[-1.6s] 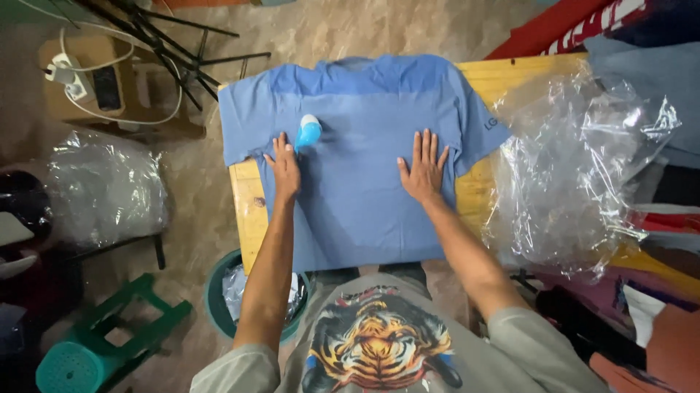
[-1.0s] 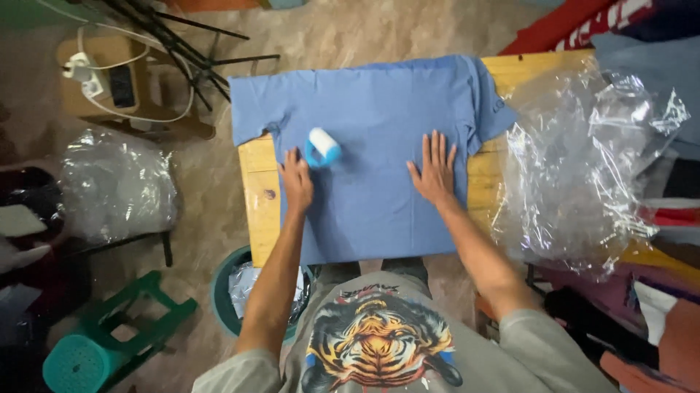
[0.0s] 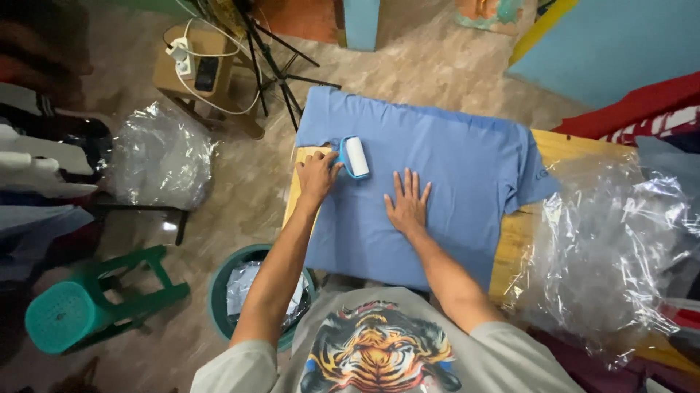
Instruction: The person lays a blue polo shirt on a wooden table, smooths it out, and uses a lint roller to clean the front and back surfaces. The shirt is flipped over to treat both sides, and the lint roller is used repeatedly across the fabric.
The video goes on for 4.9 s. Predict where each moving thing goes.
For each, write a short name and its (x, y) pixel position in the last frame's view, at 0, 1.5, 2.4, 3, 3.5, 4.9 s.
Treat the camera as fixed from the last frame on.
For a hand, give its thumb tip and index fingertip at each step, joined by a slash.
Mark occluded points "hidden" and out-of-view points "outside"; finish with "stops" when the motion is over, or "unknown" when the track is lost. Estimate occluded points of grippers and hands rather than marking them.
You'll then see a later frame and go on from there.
blue and white lint roller: (351, 158) (352, 184) (363, 209) (480, 223) (468, 209) (464, 246)
left hand: (341, 164)/(338, 155) (350, 205)/(349, 190) (358, 235)/(360, 214) (466, 230)/(465, 219) (465, 235)/(458, 208) (461, 276)/(459, 250)
right hand: (384, 196)/(395, 173) (436, 216)/(453, 200) (463, 252)/(484, 231) (469, 266)/(500, 242) stops

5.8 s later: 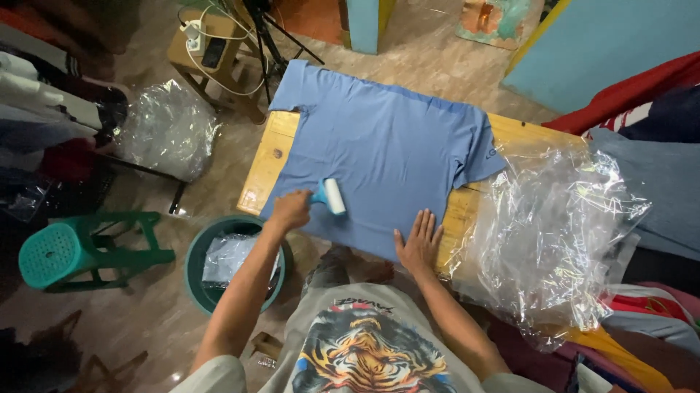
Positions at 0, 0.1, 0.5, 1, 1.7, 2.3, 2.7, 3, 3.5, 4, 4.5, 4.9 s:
blue polo shirt: (374, 158) (374, 158) (374, 158) (374, 158) (374, 158) (374, 158) (374, 158) (374, 158) (374, 158) (369, 154) (376, 147) (370, 143)
blue and white lint roller: (329, 196) (324, 183) (330, 146) (295, 167) (299, 132) (291, 182) (277, 205) (333, 191) (290, 176) (342, 131) (354, 93) (323, 143)
left hand: (306, 213)/(311, 195) (303, 197)/(305, 184) (317, 158)/(316, 151) (285, 176)/(283, 171) (294, 148)/(289, 142) (286, 200)/(280, 192) (270, 220)/(263, 221) (324, 206)/(314, 205) (285, 195)/(278, 189) (330, 143)/(330, 147) (342, 105)/(342, 109) (313, 159)/(313, 147)
right hand: (395, 231)/(420, 212) (394, 231)/(419, 212) (369, 190)/(390, 171) (369, 189)/(389, 171) (370, 190)/(387, 170) (371, 193)/(387, 173) (387, 214)/(403, 195) (396, 221)/(416, 203) (400, 211)/(420, 194) (401, 183)/(423, 169) (416, 135)/(437, 120) (408, 187)/(428, 170)

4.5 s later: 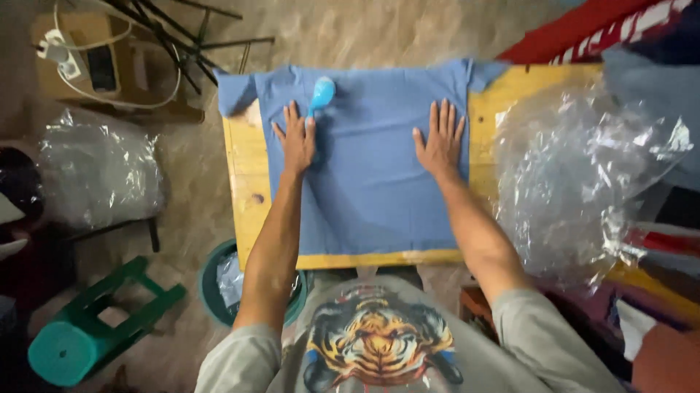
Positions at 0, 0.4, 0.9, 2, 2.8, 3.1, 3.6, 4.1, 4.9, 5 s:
blue polo shirt: (372, 158) (366, 161) (371, 172) stops
blue and white lint roller: (320, 96) (310, 175) (313, 219) (412, 243) (266, 257) (353, 177) (442, 202) (464, 134) (318, 142) (355, 119)
left hand: (313, 120)/(311, 118) (306, 200)/(299, 184) (308, 242)/(298, 225) (393, 245)/(394, 238) (246, 261)/(243, 255) (332, 205)/(328, 182) (405, 202)/(426, 193) (430, 142)/(446, 126) (285, 165)/(297, 140) (321, 139)/(331, 120)
right hand: (414, 130)/(434, 103) (423, 194)/(440, 169) (429, 238)/(442, 211) (423, 269)/(452, 221) (428, 252)/(446, 225) (427, 257)/(456, 227) (435, 250)/(458, 227) stops

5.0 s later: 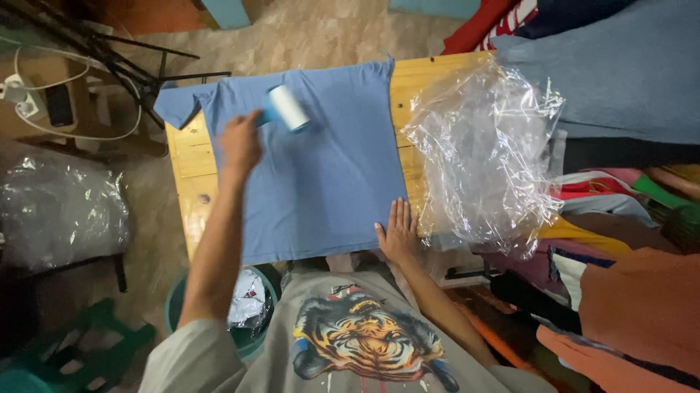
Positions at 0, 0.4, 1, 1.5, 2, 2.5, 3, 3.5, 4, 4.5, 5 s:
blue and white lint roller: (283, 110) (319, 111) (213, 109) (237, 157) (219, 146) (241, 191) (307, 183) (285, 217) (281, 178) (429, 151) (481, 160)
left hand: (254, 131)/(261, 113) (305, 138)/(303, 118) (222, 133)/(205, 115) (248, 186)/(237, 169) (234, 177)/(218, 162) (251, 222)/(241, 205) (305, 220)/(294, 194) (275, 253)/(264, 236) (276, 215)/(267, 204) (416, 179)/(411, 164) (379, 173)/(370, 151)
right hand: (376, 224)/(394, 201) (374, 224)/(393, 201) (374, 225)/(394, 202) (374, 225)/(393, 202) (375, 226)/(393, 203) (376, 228)/(394, 204) (376, 227)/(394, 204) (376, 229)/(396, 205) (388, 203)/(398, 206) (386, 218)/(397, 206) (391, 213)/(394, 212)

